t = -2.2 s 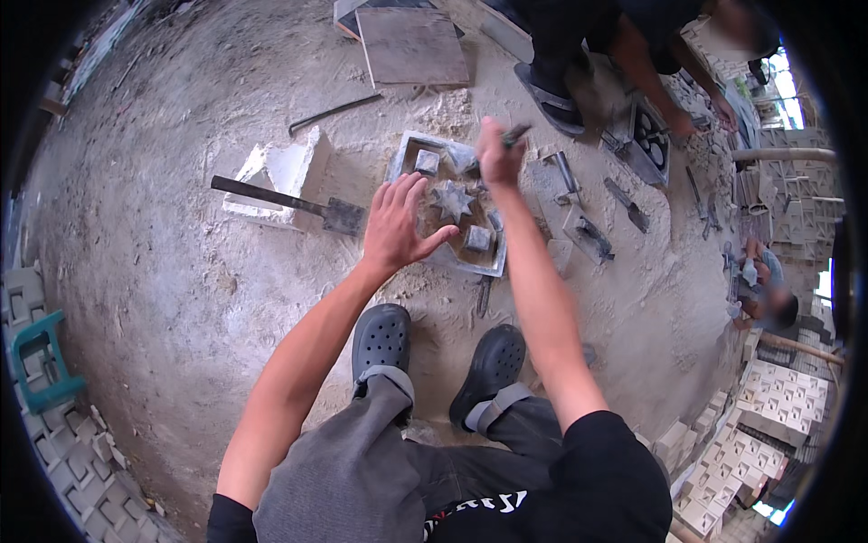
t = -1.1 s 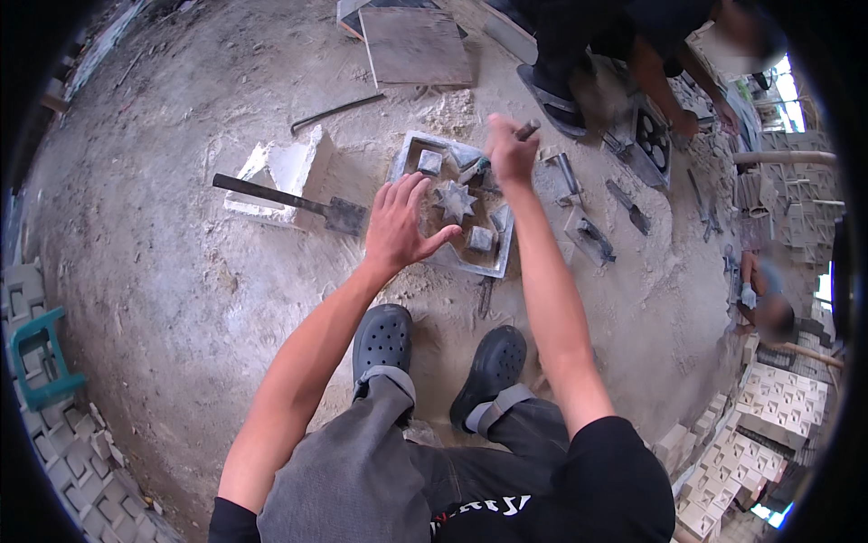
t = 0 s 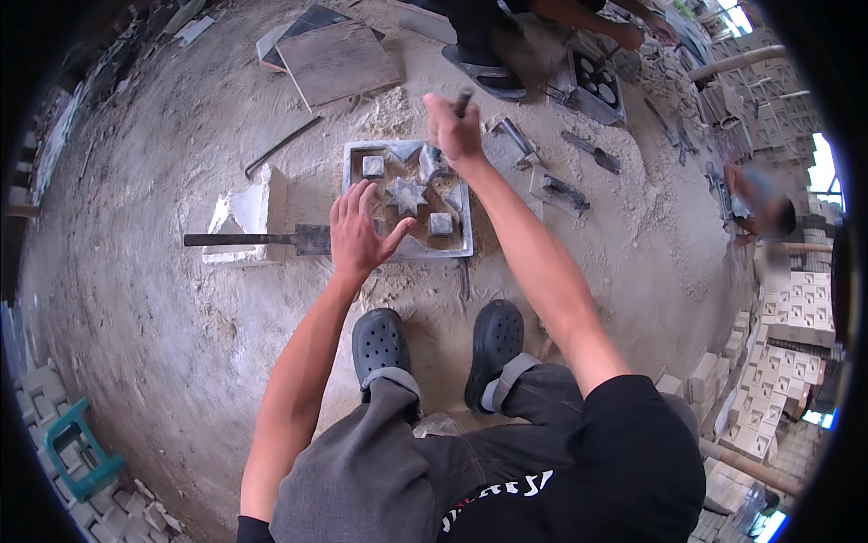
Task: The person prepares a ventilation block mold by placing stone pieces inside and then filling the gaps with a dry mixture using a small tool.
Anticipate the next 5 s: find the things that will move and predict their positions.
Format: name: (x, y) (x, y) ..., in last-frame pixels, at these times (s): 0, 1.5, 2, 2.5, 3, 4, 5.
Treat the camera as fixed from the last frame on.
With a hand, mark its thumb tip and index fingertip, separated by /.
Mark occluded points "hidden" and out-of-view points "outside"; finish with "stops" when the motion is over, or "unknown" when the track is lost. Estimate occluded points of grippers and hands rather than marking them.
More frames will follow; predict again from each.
green-handled metal tamper: (448, 134) (526, 257) (517, 263) (511, 284) stops
wooden-handled trowel: (538, 232) (538, 232) (538, 232) (528, 243) (528, 244) (647, 248) (644, 216)
left hand: (412, 221)/(373, 185) (395, 297)/(395, 238) (358, 221)/(363, 174) (409, 245)/(413, 187) (443, 251)/(435, 185) (469, 263)/(462, 197) (470, 269)/(460, 203)
right hand: (428, 92)/(441, 122) (522, 194)/(522, 219) (550, 255)/(541, 260) (519, 279)/(521, 290) (520, 277)/(536, 270) (646, 257)/(645, 261) (640, 225)/(641, 230)

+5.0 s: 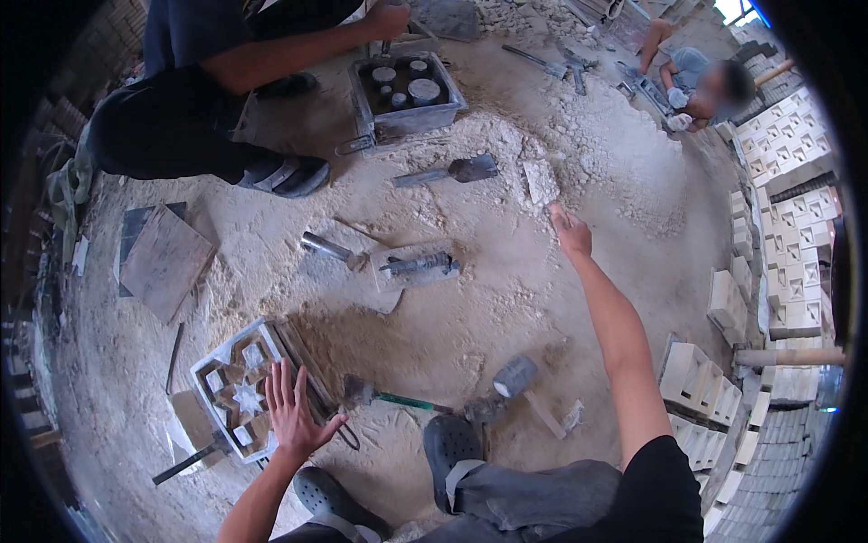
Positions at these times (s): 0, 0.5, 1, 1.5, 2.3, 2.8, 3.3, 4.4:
wooden-handled trowel: (551, 202) (520, 283) (243, 511) (198, 515) (204, 534) (205, 530) (225, 516) (212, 484)
left hand: (346, 418)/(299, 367) (314, 398)/(260, 367) (274, 417)/(207, 390) (278, 415)/(207, 384) (258, 414)/(210, 388) (334, 441)/(296, 409) (264, 414)/(207, 404) (305, 426)/(258, 390)
right hand: (553, 213)/(561, 213) (545, 252)/(552, 238) (372, 348)/(372, 306) (299, 390)/(293, 359) (295, 406)/(284, 379) (288, 392)/(258, 381) (312, 401)/(287, 380) (306, 360)/(286, 333)

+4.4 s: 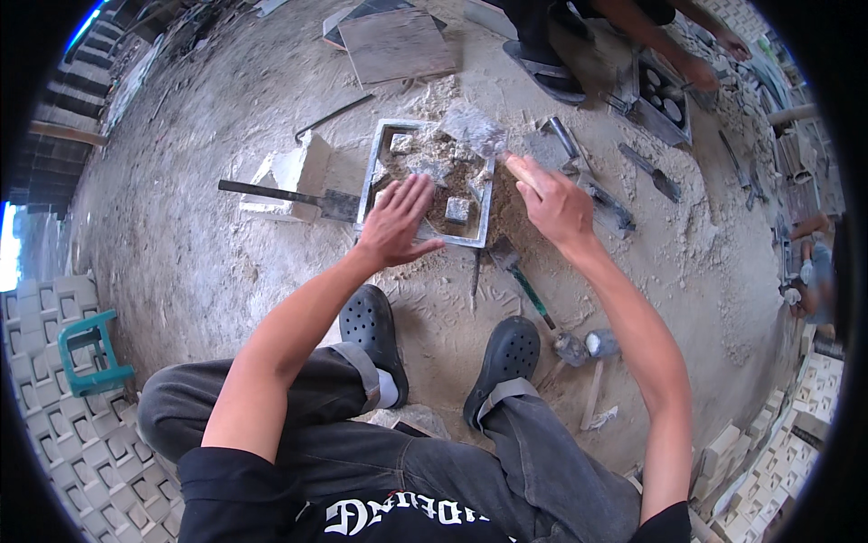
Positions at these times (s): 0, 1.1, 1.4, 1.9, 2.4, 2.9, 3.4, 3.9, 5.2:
wooden-handled trowel: (498, 149) (443, 158) (543, 181) (677, 298) (686, 218) (689, 233) (654, 240) (511, 186) (457, 184)
left hand: (442, 244)/(430, 183) (386, 136)/(351, 115) (448, 177)/(450, 130) (442, 187)/(433, 139) (432, 195)/(418, 145) (445, 187)/(438, 139) (422, 177)/(397, 137) (403, 210)/(358, 163) (431, 221)/(379, 162)
right hand: (522, 186)/(526, 156) (467, 187)/(473, 163) (557, 225)/(570, 202) (678, 309)/(679, 313) (687, 221)/(683, 234) (689, 238)/(690, 245) (659, 268)/(666, 261) (547, 219)/(550, 193) (491, 201)/(487, 177)

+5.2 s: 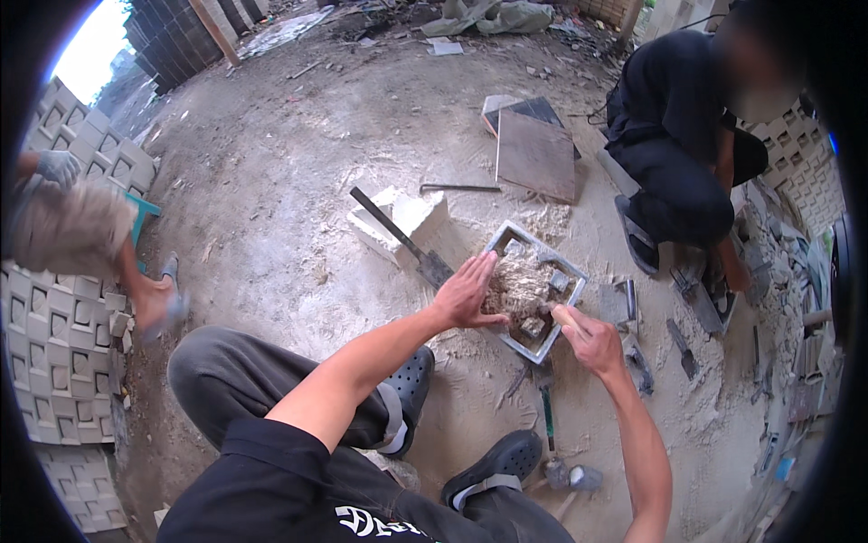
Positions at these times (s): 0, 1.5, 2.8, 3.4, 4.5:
wooden-handled trowel: (544, 304) (559, 301) (569, 336) (577, 301) (620, 353)
left hand: (507, 322)/(491, 254) (513, 319)/(498, 259) (513, 334)/(509, 275) unknown
right hand: (564, 330)/(568, 309) (569, 334)/(577, 311) (580, 373)/(589, 348) (576, 333)/(585, 310) (616, 386)/(630, 373)

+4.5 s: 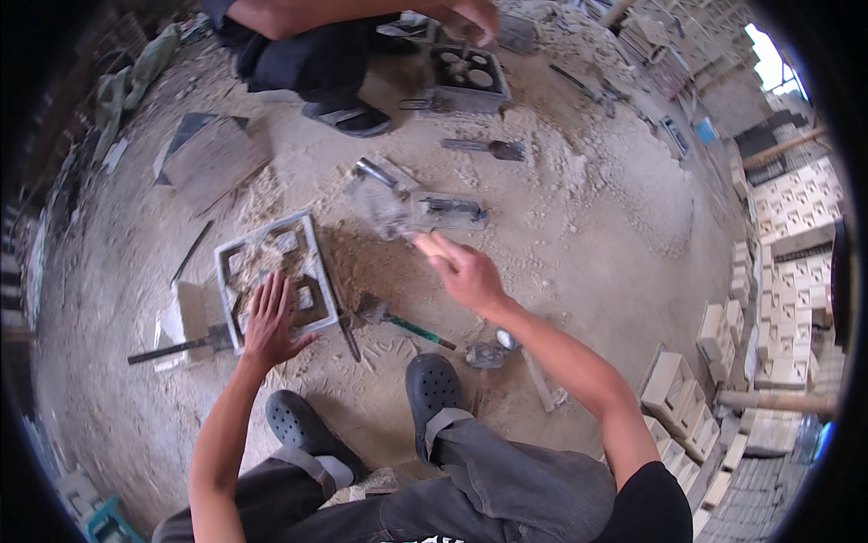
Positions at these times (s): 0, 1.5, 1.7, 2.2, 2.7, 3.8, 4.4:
wooden-handled trowel: (406, 231) (559, 177) (566, 182) (466, 222) (324, 266) (320, 282) (325, 245)
left hand: (315, 336)/(284, 278) (337, 346)/(319, 286) (343, 341)/(318, 277) (312, 321)/(253, 274) (318, 319)/(246, 278) (320, 324)/(247, 278) (344, 307)/(278, 271)
right hand: (433, 259)/(436, 233) (561, 180)/(568, 187) (570, 189)/(576, 196) (499, 241)/(503, 224) (363, 273)/(357, 250) (370, 286)/(350, 269) (379, 263)/(359, 243)

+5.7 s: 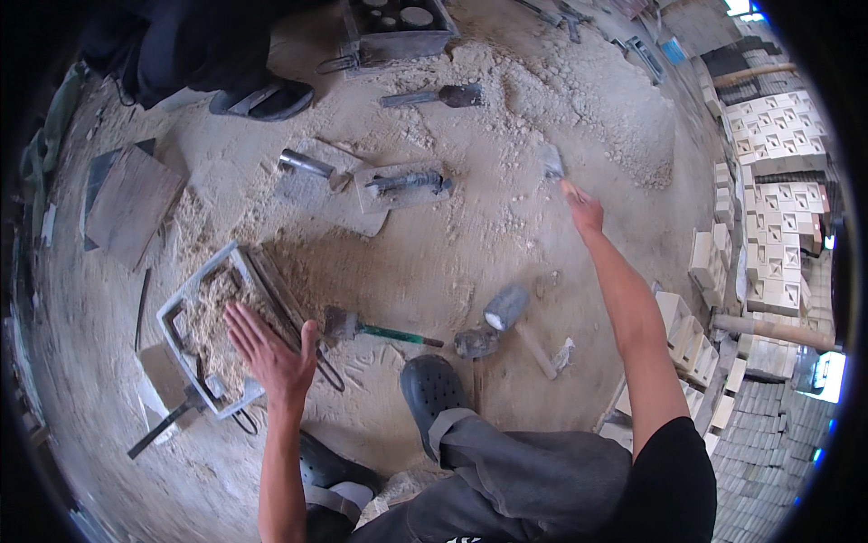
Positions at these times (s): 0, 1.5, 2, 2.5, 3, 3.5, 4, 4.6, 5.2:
wooden-handled trowel: (560, 176) (367, 212) (236, 325) (218, 336) (200, 313) (206, 293) (245, 293) (206, 322) (209, 307)
left hand: (308, 322)/(238, 305) (249, 375)/(171, 354) (258, 363)/(176, 345) (255, 358)/(176, 345) (251, 355)/(180, 343) (289, 370)/(239, 329) (246, 330)/(189, 306) (246, 355)/(186, 355) (243, 353)/(173, 349)
right hand: (564, 186)/(571, 185) (417, 227)/(411, 201) (267, 318)/(255, 293) (242, 328)/(235, 303) (242, 310)/(217, 291) (262, 295)/(225, 279) (293, 330)/(270, 290) (265, 329)/(217, 317) (265, 276)/(223, 298)

